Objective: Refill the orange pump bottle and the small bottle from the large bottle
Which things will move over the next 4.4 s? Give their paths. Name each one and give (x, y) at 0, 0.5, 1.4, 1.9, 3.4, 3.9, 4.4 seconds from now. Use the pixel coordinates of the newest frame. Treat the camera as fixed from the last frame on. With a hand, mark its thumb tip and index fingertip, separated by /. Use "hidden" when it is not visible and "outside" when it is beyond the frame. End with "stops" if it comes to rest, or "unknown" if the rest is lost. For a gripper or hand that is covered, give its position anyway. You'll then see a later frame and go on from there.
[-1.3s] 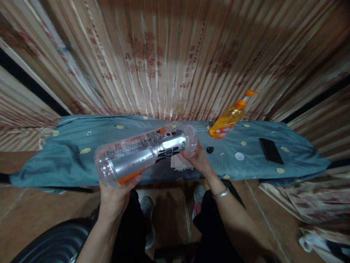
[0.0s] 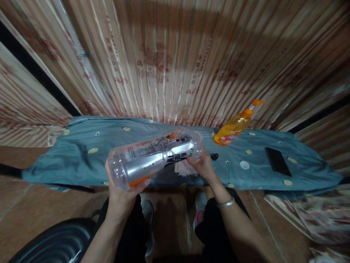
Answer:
left hand: (153, 178)/(122, 152) (152, 178)/(121, 151) (151, 178)/(121, 151) (153, 178)/(123, 151) (151, 176)/(126, 152) (152, 175)/(128, 152) (153, 174)/(131, 151)

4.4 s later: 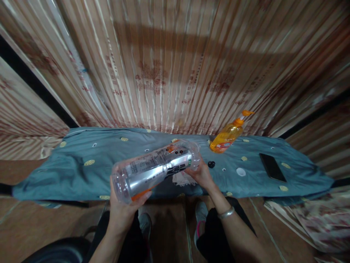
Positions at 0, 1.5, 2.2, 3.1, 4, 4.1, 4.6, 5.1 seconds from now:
left hand: (151, 186)/(129, 163) (152, 187)/(131, 167) (153, 194)/(124, 165) (151, 193)/(127, 168) (153, 194)/(127, 169) stops

